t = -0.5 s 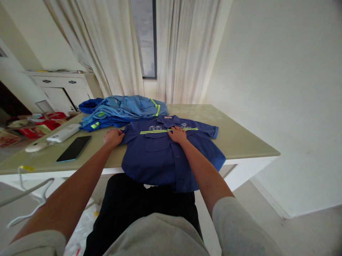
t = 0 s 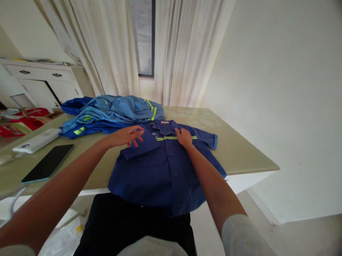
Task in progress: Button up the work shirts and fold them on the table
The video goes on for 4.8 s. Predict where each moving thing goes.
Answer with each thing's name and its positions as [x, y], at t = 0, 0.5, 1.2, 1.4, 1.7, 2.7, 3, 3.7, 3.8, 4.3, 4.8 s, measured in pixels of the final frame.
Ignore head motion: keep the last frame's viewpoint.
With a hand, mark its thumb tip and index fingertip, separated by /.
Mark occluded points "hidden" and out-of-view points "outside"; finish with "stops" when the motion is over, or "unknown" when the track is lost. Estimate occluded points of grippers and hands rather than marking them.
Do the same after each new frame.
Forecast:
navy blue work shirt: [166, 165] [163, 163] [165, 159] [163, 163] [166, 166] [167, 162] [166, 166] [167, 169] [168, 170] [164, 166] [165, 158]
left hand: [144, 136]/[144, 135] [150, 132]/[149, 132] [152, 129]/[153, 129] [163, 130]/[159, 132] [176, 140]/[179, 135] unknown
right hand: [176, 129]/[178, 133] [171, 125]/[174, 122] [177, 127]/[176, 126] [183, 138]/[174, 133] [194, 133]/[192, 129] [192, 138]/[181, 134] [196, 142]/[192, 134] [191, 140]/[188, 140] [196, 134]/[194, 137] [185, 132]/[189, 132] [183, 120]/[185, 115]

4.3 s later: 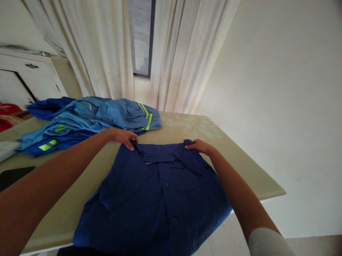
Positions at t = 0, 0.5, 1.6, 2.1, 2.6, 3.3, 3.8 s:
navy blue work shirt: [159, 192] [160, 178] [158, 176] stops
left hand: [132, 150]/[137, 145] [143, 130]/[142, 120] [146, 126]/[148, 115] [139, 131]/[144, 128] [128, 127]/[131, 127] [131, 131]/[127, 132] [132, 131]/[129, 132]
right hand: [185, 147]/[188, 146] [182, 131]/[184, 126] [172, 134]/[167, 131] [173, 131]/[169, 125] [167, 137]/[165, 133] [178, 126]/[178, 123] [181, 130]/[184, 132]

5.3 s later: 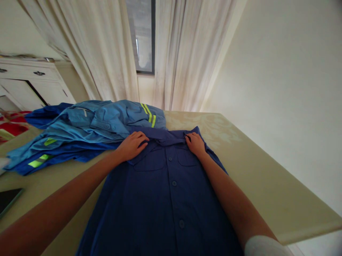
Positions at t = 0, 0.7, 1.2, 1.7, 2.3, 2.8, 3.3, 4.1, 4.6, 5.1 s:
navy blue work shirt: [165, 191] [160, 210] [159, 216] [162, 202] [147, 180] [142, 185] [151, 183] [232, 156] [238, 146] [238, 146]
right hand: [186, 137]/[186, 136] [193, 144]/[192, 142] [261, 253]/[264, 249] [309, 227]/[284, 224] [216, 166]/[221, 160] [221, 176]/[222, 168] [205, 188]/[199, 186] [210, 155]/[206, 146] [191, 146]/[186, 141] [188, 148]/[184, 144]

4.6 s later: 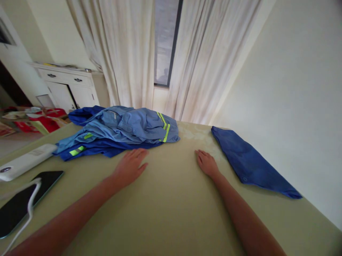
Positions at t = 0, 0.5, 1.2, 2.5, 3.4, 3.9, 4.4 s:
light blue work shirt: [139, 125] [143, 125] [167, 173] [193, 193] [182, 199] [169, 193] [168, 193]
left hand: [146, 164]/[149, 157] [138, 126]/[138, 125] [175, 192]/[182, 177] [147, 153]/[148, 146] [143, 152]/[142, 143] [141, 120]/[134, 118] [135, 116]/[124, 121]
right hand: [201, 157]/[197, 151] [198, 158]/[194, 154] [195, 161]/[192, 157] [227, 153]/[222, 155] [205, 159]/[206, 158] [211, 151]/[210, 152] [208, 155]/[221, 146]

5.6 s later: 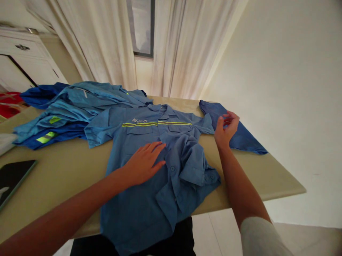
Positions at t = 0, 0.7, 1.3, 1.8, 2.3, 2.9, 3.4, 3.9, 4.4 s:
light blue work shirt: [159, 164] [164, 171] [161, 168] [164, 162] stops
left hand: [162, 161]/[166, 145] outside/[95, 241] [158, 141]/[157, 132] [158, 124]/[156, 121] [158, 118]/[159, 119] [158, 116]/[159, 117] [163, 116]/[162, 122] [165, 127]/[161, 131] [166, 124]/[162, 129]
right hand: [223, 118]/[228, 112] [267, 204]/[264, 194] [171, 156]/[169, 145] [163, 132]/[162, 133] [163, 123]/[162, 121] [160, 120]/[160, 122] [163, 122]/[163, 122] [164, 134]/[164, 134] [164, 132]/[163, 134]

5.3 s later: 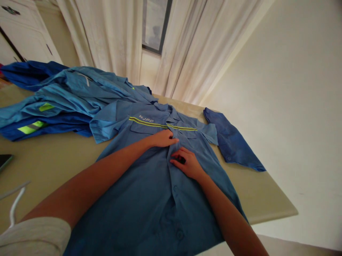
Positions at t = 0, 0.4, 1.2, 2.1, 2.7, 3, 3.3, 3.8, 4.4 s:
light blue work shirt: [165, 167] [166, 167] [167, 171] [168, 171] [166, 178] [165, 175] [166, 173] [169, 178] [173, 188]
left hand: [178, 142]/[169, 146] [181, 144]/[173, 148] [180, 142]/[170, 146] [179, 144]/[170, 148] [183, 165]/[172, 165] [181, 173]/[171, 177] [187, 168]/[177, 173] [188, 168]/[179, 176] [182, 198]/[179, 196]
right hand: [171, 160]/[172, 158] [174, 155]/[172, 156] [174, 151]/[173, 151] [177, 147]/[178, 149] [177, 188]/[178, 184] [176, 187]/[174, 186] [180, 183]/[177, 183] [179, 180]/[180, 181] [179, 234]/[181, 219]

